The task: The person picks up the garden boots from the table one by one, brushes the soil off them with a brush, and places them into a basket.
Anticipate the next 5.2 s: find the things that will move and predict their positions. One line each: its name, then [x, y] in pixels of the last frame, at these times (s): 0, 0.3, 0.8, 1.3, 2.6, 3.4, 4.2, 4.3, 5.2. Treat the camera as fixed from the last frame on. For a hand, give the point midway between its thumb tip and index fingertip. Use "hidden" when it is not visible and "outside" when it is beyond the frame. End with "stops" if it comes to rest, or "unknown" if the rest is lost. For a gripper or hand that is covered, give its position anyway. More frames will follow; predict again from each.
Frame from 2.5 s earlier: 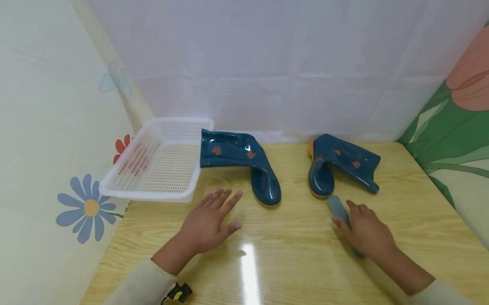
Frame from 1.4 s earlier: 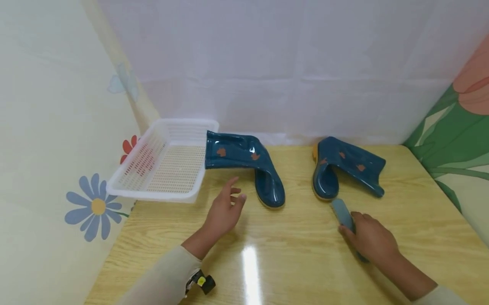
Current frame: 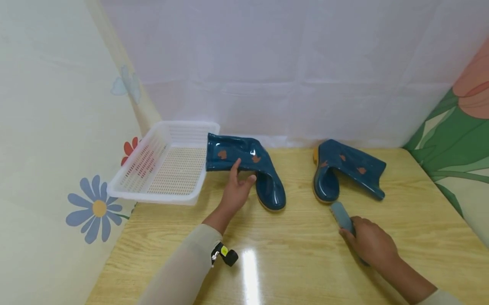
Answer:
dark teal rubber garden boot: [253, 163] [253, 162] [250, 161] [254, 171] [271, 184] stops
light blue shoe brush: [348, 227] [348, 227] [348, 228] [348, 228] [339, 206] [303, 205] [288, 207] stops
left hand: [239, 166] [240, 166] [242, 164] [242, 167] [252, 180] stops
right hand: [339, 226] [339, 226] [340, 227] [339, 227] [334, 208] [300, 209] [283, 209] stops

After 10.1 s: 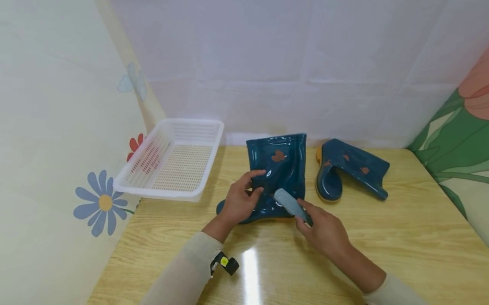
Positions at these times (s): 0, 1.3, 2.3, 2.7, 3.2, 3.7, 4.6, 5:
light blue shoe brush: [293, 207] [290, 208] [295, 208] [297, 209] [291, 215] [298, 206] [289, 222] [299, 199]
right hand: [289, 210] [286, 211] [291, 211] [294, 211] [287, 217] [293, 209] [285, 223] [294, 203]

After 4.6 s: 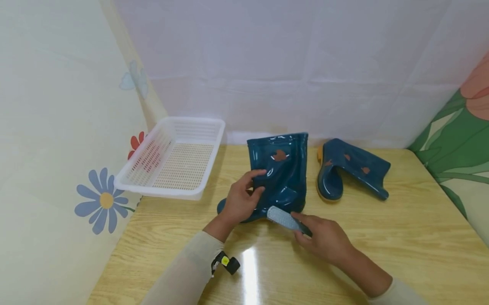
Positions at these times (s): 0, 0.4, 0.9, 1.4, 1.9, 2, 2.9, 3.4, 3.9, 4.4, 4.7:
light blue shoe brush: [290, 221] [299, 199] [297, 179] [292, 173] [294, 171] [290, 172] [290, 172] [294, 172] [293, 173] [302, 171] [294, 171]
right hand: [285, 222] [295, 202] [293, 183] [289, 175] [290, 174] [287, 175] [287, 174] [291, 175] [288, 176] [297, 173] [291, 173]

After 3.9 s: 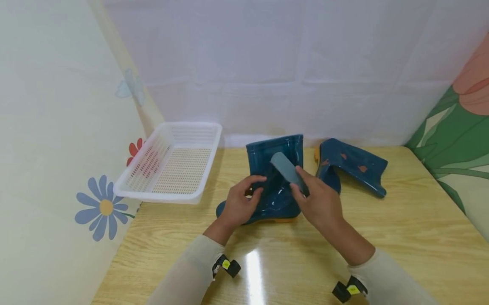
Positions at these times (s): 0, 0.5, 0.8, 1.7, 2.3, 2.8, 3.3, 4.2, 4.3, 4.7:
right hand: [286, 176] [294, 174] [289, 173] [286, 176] [294, 177] [291, 181] [289, 176] [292, 173] [292, 174] [292, 184]

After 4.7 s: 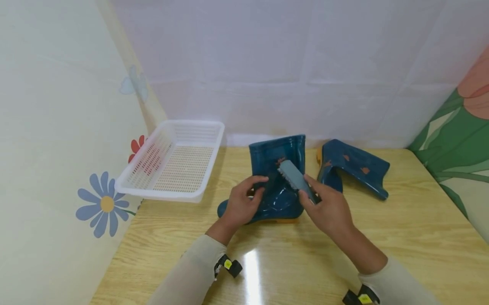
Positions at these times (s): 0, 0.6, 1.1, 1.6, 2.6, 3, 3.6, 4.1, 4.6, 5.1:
dark teal rubber garden boot: [274, 184] [274, 184] [274, 184] [274, 184] [276, 184] [275, 187] [273, 193] stops
light blue shoe brush: [298, 181] [301, 177] [300, 190] [297, 195] [298, 229] [303, 231] [308, 229] [310, 228] [314, 229] [317, 228]
left hand: [258, 185] [258, 185] [258, 184] [258, 185] [258, 181] [257, 185] [255, 196] [260, 209] [257, 214] [254, 216]
right hand: [295, 184] [296, 179] [296, 193] [293, 198] [293, 230] [298, 231] [302, 230] [304, 230] [307, 230] [311, 230]

